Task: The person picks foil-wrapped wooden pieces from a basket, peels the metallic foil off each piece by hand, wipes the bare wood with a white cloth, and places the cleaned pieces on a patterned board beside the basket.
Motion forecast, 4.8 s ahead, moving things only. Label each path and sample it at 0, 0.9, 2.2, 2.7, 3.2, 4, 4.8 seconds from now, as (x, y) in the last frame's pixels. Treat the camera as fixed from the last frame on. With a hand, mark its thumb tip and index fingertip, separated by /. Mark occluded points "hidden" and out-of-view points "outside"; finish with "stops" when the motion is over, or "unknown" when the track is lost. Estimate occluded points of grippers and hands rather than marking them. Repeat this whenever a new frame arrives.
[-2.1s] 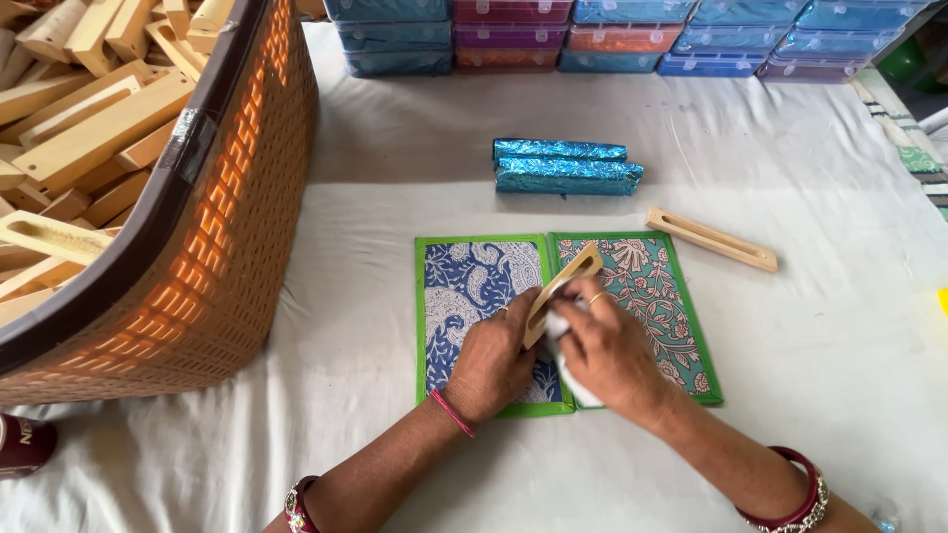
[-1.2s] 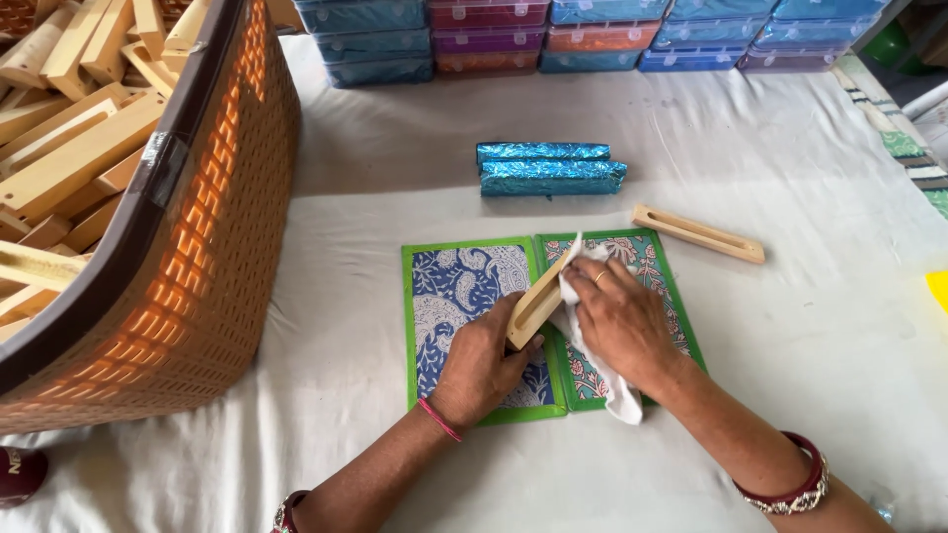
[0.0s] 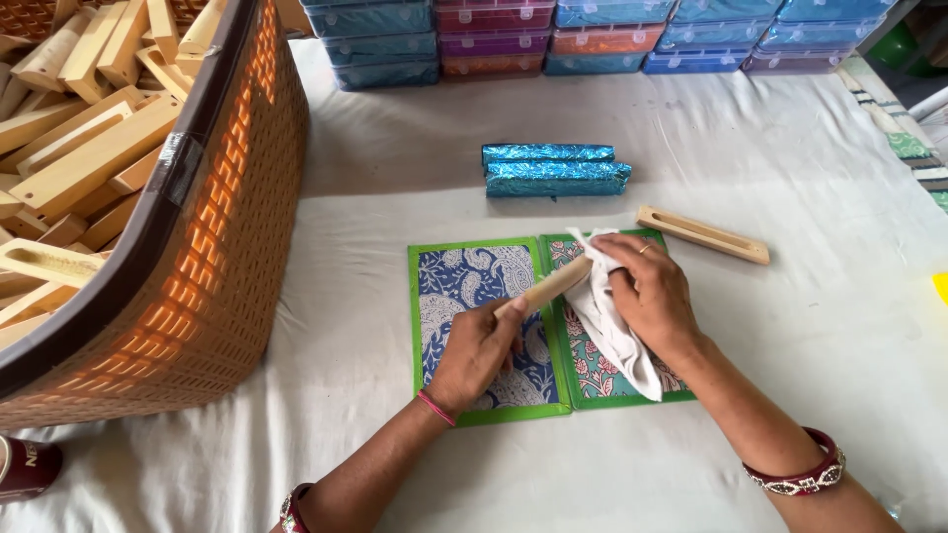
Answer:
slotted wooden piece: (545, 290) (574, 298) (530, 306) (549, 316) (536, 312) (520, 292) (549, 332)
white cloth: (607, 314) (612, 325) (530, 338) (597, 337) (580, 339) (524, 363) (592, 348)
left hand: (524, 305)/(524, 309) (546, 319)/(566, 313) (511, 298)/(530, 305) (555, 332)/(558, 310) (523, 299)/(537, 300) (486, 278)/(513, 303) (546, 320)/(554, 303)
right hand: (609, 280)/(588, 249) (617, 279)/(618, 224) (556, 346)/(524, 324) (599, 298)/(575, 265) (570, 313)/(554, 282) (532, 374)/(497, 349) (589, 302)/(577, 247)

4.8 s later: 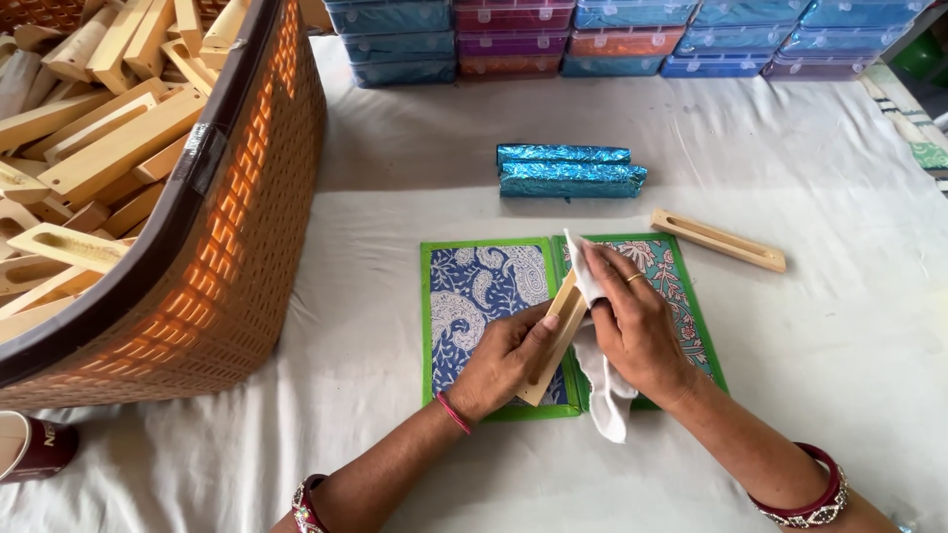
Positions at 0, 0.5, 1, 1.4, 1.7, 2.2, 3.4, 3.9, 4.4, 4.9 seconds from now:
slotted wooden piece: (557, 332) (538, 308) (495, 294) (513, 306) (533, 343) (533, 282) (422, 286) stops
slotted wooden piece: (718, 240) (718, 240) (718, 240) (718, 240) (718, 240) (718, 240) (562, 303) (554, 297) (562, 287) (567, 290)
white cloth: (600, 348) (549, 342) (533, 365) (541, 362) (586, 340) (613, 344) (593, 302) (596, 280) (608, 315) (635, 318)
left hand: (554, 319)/(562, 303) (511, 292)/(538, 315) (483, 276)/(510, 281) (504, 288)/(524, 276) (535, 310)/(560, 319) (547, 310)/(520, 255) (534, 340)/(531, 290) (530, 334)/(519, 303) (526, 344)/(521, 306) (538, 348)/(529, 318)
right hand: (598, 302)/(586, 247) (554, 344)/(535, 287) (534, 389)/(504, 374) (540, 363)/(506, 344) (590, 301)/(573, 257) (632, 301)/(626, 296) (595, 326)/(572, 267) (617, 300)/(589, 269) (555, 339)/(541, 322) (567, 328)/(564, 322)

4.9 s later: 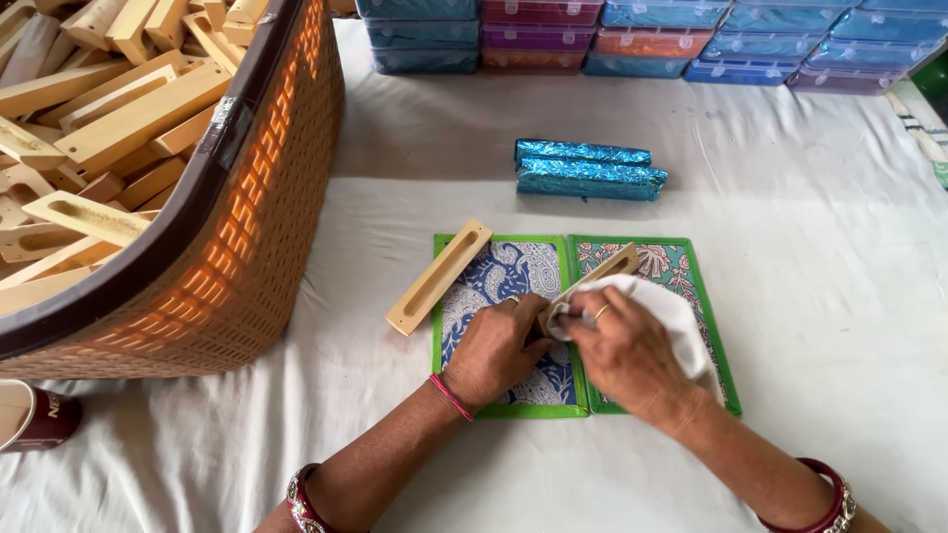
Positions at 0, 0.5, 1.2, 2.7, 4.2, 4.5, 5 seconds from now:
white cloth: (649, 318) (646, 319) (655, 264) (665, 325) (615, 261) (656, 305) (650, 302)
left hand: (551, 345)/(543, 314) (551, 346)/(542, 315) (553, 344)/(543, 306) (553, 345)/(545, 305) (560, 337)/(552, 314) (559, 330)/(562, 320) (570, 337)/(575, 313)
right hand: (580, 326)/(577, 320) (582, 336)/(558, 322) (631, 292)/(627, 249) (592, 323)/(586, 309) (628, 273)/(613, 236) (589, 317)/(566, 287) (647, 262)/(639, 226)

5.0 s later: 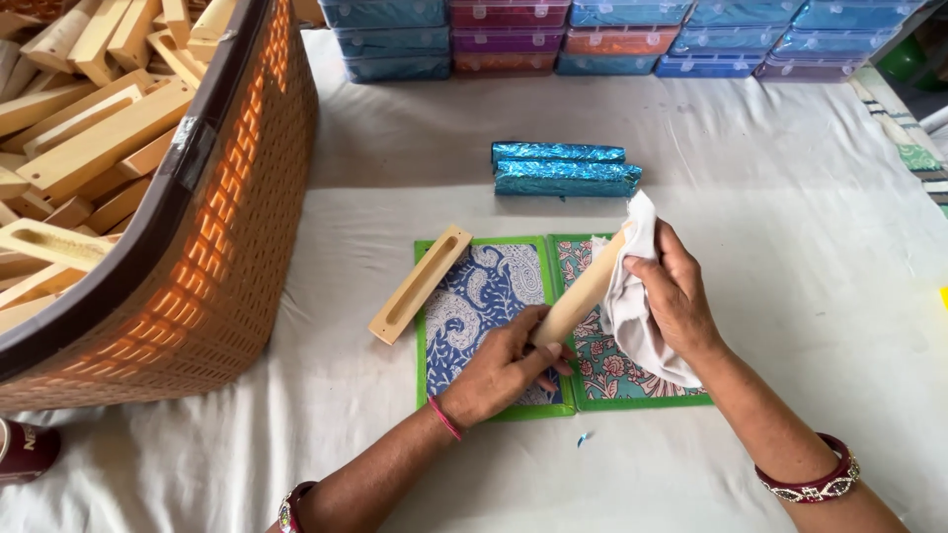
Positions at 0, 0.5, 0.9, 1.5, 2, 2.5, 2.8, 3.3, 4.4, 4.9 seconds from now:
slotted wooden piece: (584, 293) (538, 317) (524, 308) (565, 331) (529, 307) (515, 304) (525, 302) (555, 340) (507, 303) (516, 314)
white cloth: (634, 303) (572, 298) (591, 334) (604, 327) (588, 343) (577, 360) (577, 364) (593, 328) (629, 353) (610, 295)
left hand: (555, 342)/(560, 316) (517, 289)/(551, 324) (471, 283)/(521, 296) (552, 319)/(565, 339) (511, 300)/(533, 303) (489, 289)/(513, 297) (503, 290)/(520, 303) (548, 320)/(554, 323) (518, 294)/(526, 308) (496, 273)/(534, 306)
right hand: (630, 263)/(620, 227) (563, 306)/(573, 247) (519, 377)/(502, 324) (610, 272)/(594, 261) (531, 352)/(522, 299) (523, 400)/(507, 353) (526, 404)/(521, 372) (580, 295)/(580, 262) (624, 328)/(628, 244) (623, 326)/(601, 287)

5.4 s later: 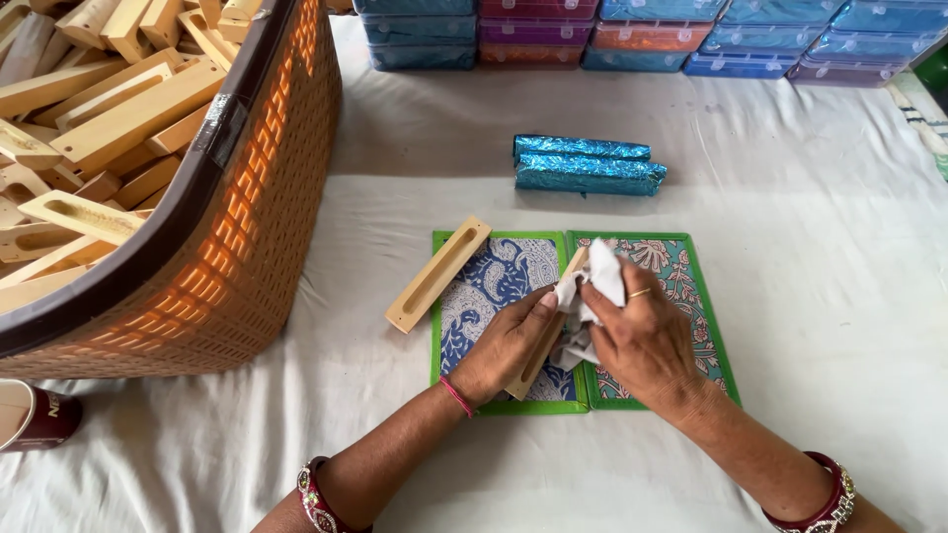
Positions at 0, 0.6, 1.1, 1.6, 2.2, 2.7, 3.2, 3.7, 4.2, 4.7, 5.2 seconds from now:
slotted wooden piece: (548, 323) (547, 314) (538, 308) (531, 296) (536, 302) (556, 325) (551, 334) (546, 326) (540, 303) (547, 310) (546, 328)
white cloth: (590, 296) (585, 313) (555, 339) (554, 354) (564, 353) (614, 275) (601, 279) (593, 285) (555, 338) (562, 335) (607, 278)
left hand: (552, 298)/(560, 290) (553, 294)/(560, 287) (540, 287)/(553, 286) (527, 271)/(545, 276) (526, 276)/(556, 289) (559, 308)/(564, 295) (558, 302)/(559, 293) (553, 299)/(561, 282) (537, 286)/(541, 274) (546, 294)/(552, 280) (552, 301)/(559, 292)
right hand: (594, 323)/(589, 287) (588, 338)/(575, 311) (557, 367)/(552, 331) (554, 380)/(534, 343) (557, 377)/(542, 350) (619, 293)/(615, 257) (615, 303)/(597, 274) (599, 318)/(579, 276) (558, 370)/(540, 348) (549, 366)/(553, 360) (613, 285)/(610, 250)

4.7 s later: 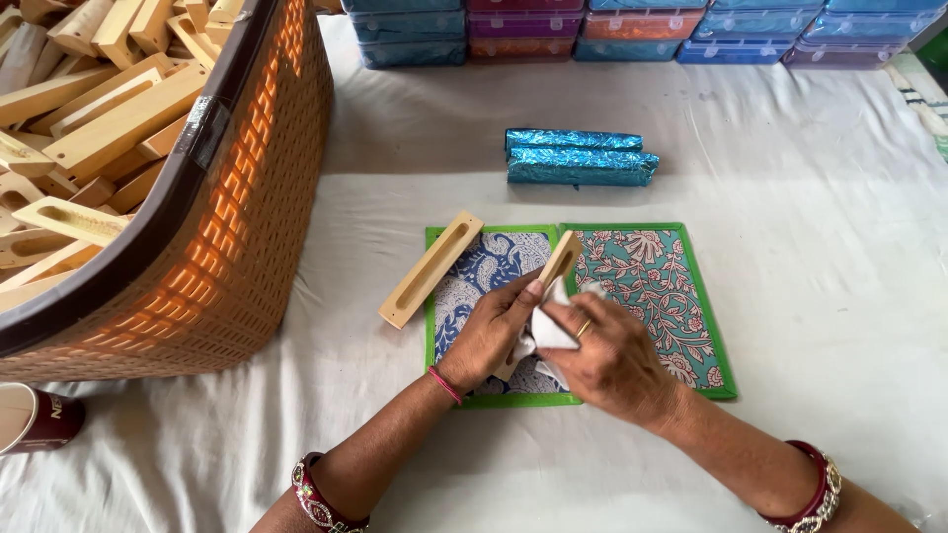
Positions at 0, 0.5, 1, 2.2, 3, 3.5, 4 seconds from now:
slotted wooden piece: (539, 302) (539, 320) (529, 305) (527, 315) (524, 280) (528, 289) (536, 308)
white cloth: (554, 326) (599, 268) (588, 274) (571, 277) (529, 321) (535, 334) (583, 291)
left hand: (536, 286)/(544, 272) (543, 292)/(551, 284) (529, 279)/(544, 285) (519, 269)/(541, 317) (515, 268)/(529, 268) (525, 272)/(533, 269) (548, 291)/(550, 273)
right hand: (542, 357)/(545, 351) (604, 275)/(600, 240) (595, 288)/(593, 247) (578, 295)/(566, 247) (543, 361)/(530, 341) (538, 365)/(524, 354) (589, 298)/(587, 280)

